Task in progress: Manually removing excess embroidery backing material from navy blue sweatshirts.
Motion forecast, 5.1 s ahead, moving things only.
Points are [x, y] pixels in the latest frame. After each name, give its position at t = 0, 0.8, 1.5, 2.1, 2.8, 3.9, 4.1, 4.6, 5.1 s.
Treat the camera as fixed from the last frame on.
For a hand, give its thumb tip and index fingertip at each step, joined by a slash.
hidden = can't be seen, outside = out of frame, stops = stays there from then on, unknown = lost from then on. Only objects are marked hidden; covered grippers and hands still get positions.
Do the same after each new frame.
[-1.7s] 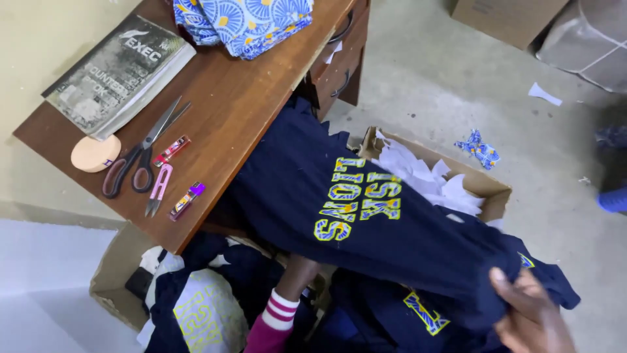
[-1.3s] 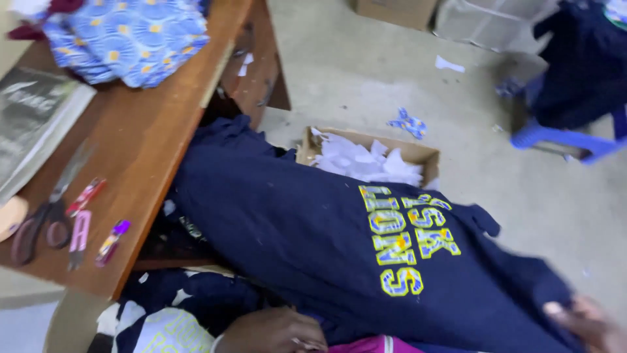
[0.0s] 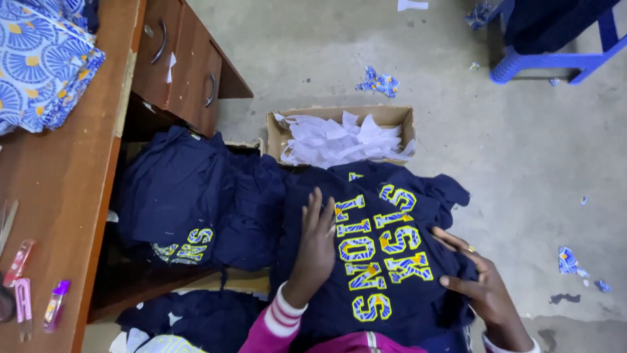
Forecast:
navy ISK LIONS sweatshirt: [377, 255] [376, 242] [365, 240] stops
small metal thread snips: hidden hidden [307, 250] [357, 323] [342, 302] [371, 311] [372, 310] [380, 311] [360, 295]
left hand: [335, 227]/[331, 204] [300, 214]/[303, 198] [325, 258]/[335, 248] [355, 325]/[358, 318] [354, 305]/[354, 279] [368, 316]/[374, 298] [368, 316]/[374, 297] [371, 314]/[381, 301] [360, 296]/[363, 277]
right hand: [441, 287]/[430, 248] [456, 239]/[477, 212] [375, 265]/[367, 238] [428, 308]/[430, 338] [397, 298]/[411, 327] [401, 304]/[402, 322] [401, 304]/[391, 309] [402, 302]/[415, 323] [398, 298]/[392, 297]

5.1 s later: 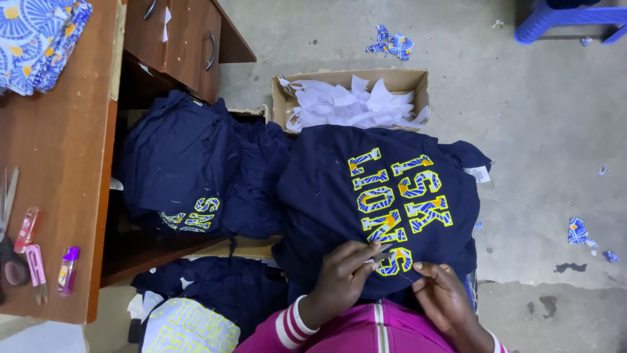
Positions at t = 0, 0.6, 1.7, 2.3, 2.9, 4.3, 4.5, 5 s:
navy ISK LIONS sweatshirt: [382, 208] [382, 204] [364, 195] [364, 195] [364, 195] hidden hidden hidden
navy ISK LIONS sweatshirt: [180, 164] [180, 164] [149, 171] [111, 198] [161, 252] [383, 220] [381, 229] [377, 232]
small metal thread snips: [376, 261] [379, 251] [150, 184] [170, 225] hidden hidden [296, 198] [333, 222]
left hand: [376, 262]/[380, 243] [375, 258]/[380, 242] [148, 190]/[151, 184] [163, 220]/[154, 205] [233, 245]/[246, 227] [345, 308]/[361, 303] [305, 195]/[303, 183] [355, 226]/[357, 219]
right hand: [412, 264]/[405, 263] [419, 271]/[418, 277] unknown

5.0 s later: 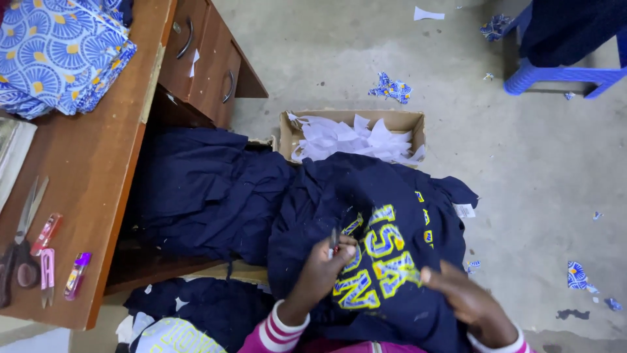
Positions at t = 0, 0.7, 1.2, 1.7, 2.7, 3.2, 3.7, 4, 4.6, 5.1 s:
small metal thread snips: [333, 242] [374, 288] [377, 291] [378, 291] [382, 288] [382, 287] [385, 285] [386, 289] [387, 303] [393, 299]
left hand: [353, 247]/[355, 241] [370, 302]/[371, 282] [371, 301]/[374, 282] [372, 301]/[374, 283] [376, 297]/[375, 280] [376, 297]/[374, 278] [378, 296]/[378, 280] [380, 300]/[379, 281] [385, 315]/[383, 290] [393, 311]/[386, 291]
right hand: [423, 269]/[400, 256] [427, 286]/[408, 269] [430, 294]/[414, 284] [428, 311]/[425, 294] [425, 302]/[418, 281] [425, 307]/[423, 288] [425, 313]/[417, 300] [414, 299]/[412, 266] [427, 306]/[425, 278] [414, 283]/[411, 263]

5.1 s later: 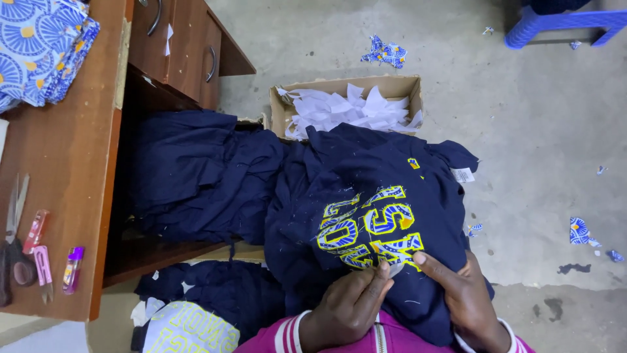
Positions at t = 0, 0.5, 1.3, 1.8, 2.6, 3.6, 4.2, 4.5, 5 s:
small metal thread snips: [391, 272] [394, 266] [389, 271] [388, 272] [363, 257] [372, 243] stops
left hand: [392, 283]/[383, 264] [395, 280]/[386, 263] [389, 285]/[378, 266] [389, 284]/[379, 268] [367, 271]/[359, 249] [370, 256]/[368, 236] [370, 259]/[369, 238] [371, 258]/[374, 242] [371, 260]/[372, 243]
right hand: [413, 254]/[410, 234] [416, 256]/[408, 236] [433, 272]/[432, 251] [439, 268]/[438, 252] [417, 281]/[405, 247] [431, 259]/[415, 251] [434, 271]/[430, 259] [436, 274]/[430, 263] [436, 281]/[431, 266]

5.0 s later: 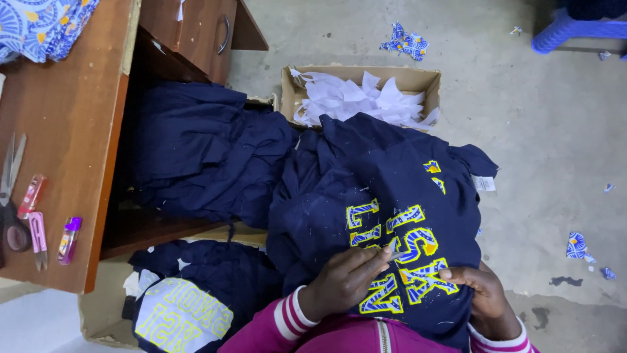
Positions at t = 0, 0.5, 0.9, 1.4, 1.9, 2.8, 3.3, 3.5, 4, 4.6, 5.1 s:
small metal thread snips: [391, 252] [391, 251] [391, 253] [391, 254] [392, 255] [397, 257] [398, 252] [403, 233] [407, 234] stops
left hand: [385, 265]/[389, 249] [385, 266]/[387, 250] [384, 269]/[385, 253] [383, 269]/[383, 251] [384, 270]/[384, 252] [389, 272]/[390, 253] [396, 262]/[397, 241] [395, 245]/[404, 226] [391, 242]/[407, 232] [395, 245]/[405, 234] [398, 246]/[406, 227]
right hand: [444, 290]/[441, 275] [447, 285]/[444, 273] [446, 274]/[433, 259] [448, 290]/[445, 274] [446, 288]/[444, 275] [449, 290]/[444, 279] [429, 279]/[431, 244] [433, 280]/[424, 251] [434, 285]/[422, 248] stops

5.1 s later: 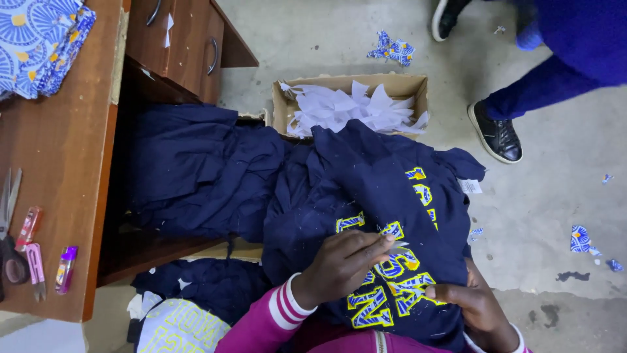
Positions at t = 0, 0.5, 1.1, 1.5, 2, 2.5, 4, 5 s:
small metal thread snips: [394, 245] [385, 253] [388, 257] [404, 257] [406, 256] [387, 238] [391, 244] [396, 245]
left hand: [385, 256]/[390, 237] [383, 264]/[387, 245] [382, 267]/[389, 254] [399, 267]/[402, 250] [399, 269]/[408, 256] [381, 249]/[383, 231] [385, 253]/[389, 237] [378, 253]/[391, 238]
right hand: [426, 293]/[414, 257] [426, 285]/[418, 253] [428, 286]/[420, 252] [432, 272]/[427, 252] [411, 227]/[403, 217] [414, 231]/[408, 222] [417, 240]/[431, 250] [418, 243]/[433, 254]

